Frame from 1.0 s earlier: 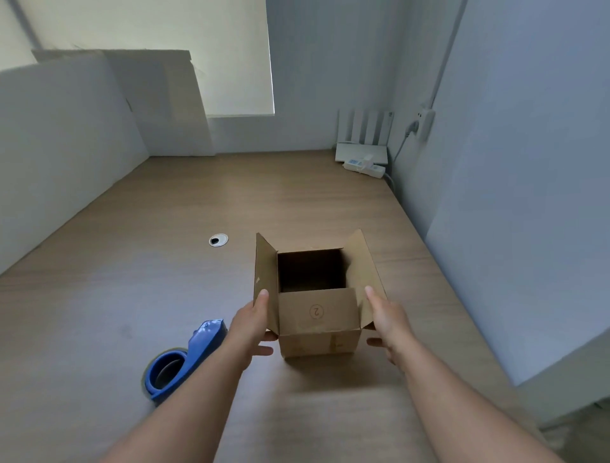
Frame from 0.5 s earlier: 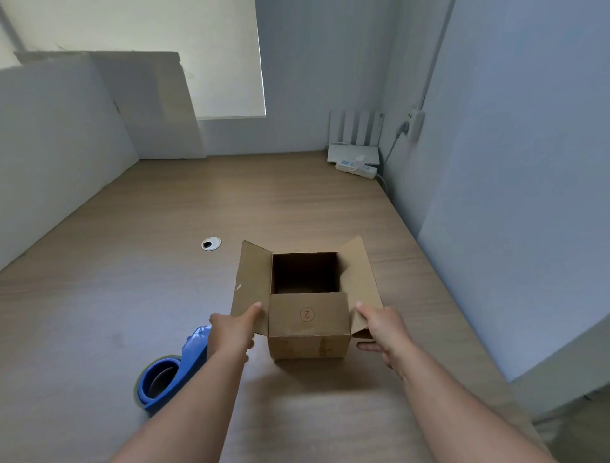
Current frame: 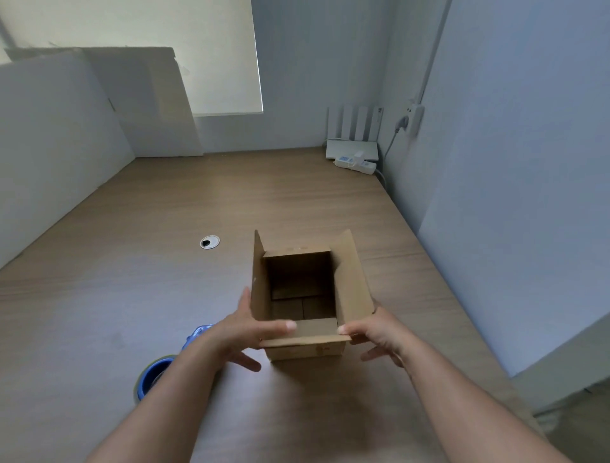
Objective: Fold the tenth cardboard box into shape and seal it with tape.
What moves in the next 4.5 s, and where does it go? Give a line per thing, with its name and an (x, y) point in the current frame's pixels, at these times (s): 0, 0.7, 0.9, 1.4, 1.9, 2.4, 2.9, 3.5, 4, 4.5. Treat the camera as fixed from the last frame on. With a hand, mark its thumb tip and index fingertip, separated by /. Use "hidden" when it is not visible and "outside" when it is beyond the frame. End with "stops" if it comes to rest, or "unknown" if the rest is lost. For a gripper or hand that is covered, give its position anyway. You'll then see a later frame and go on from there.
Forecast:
open brown cardboard box: (305, 298) (317, 323) (313, 322) (314, 314) (228, 334) outside hidden hidden hidden hidden
left hand: (293, 327)/(250, 285) (263, 331)/(267, 319) (270, 321)/(269, 321) (268, 295)/(271, 292) (163, 348)/(161, 345) outside unknown
right hand: (337, 331)/(351, 307) (344, 245)/(359, 251) (334, 254)/(350, 250) (373, 305)/(381, 321) (294, 296)/(315, 320) outside unknown

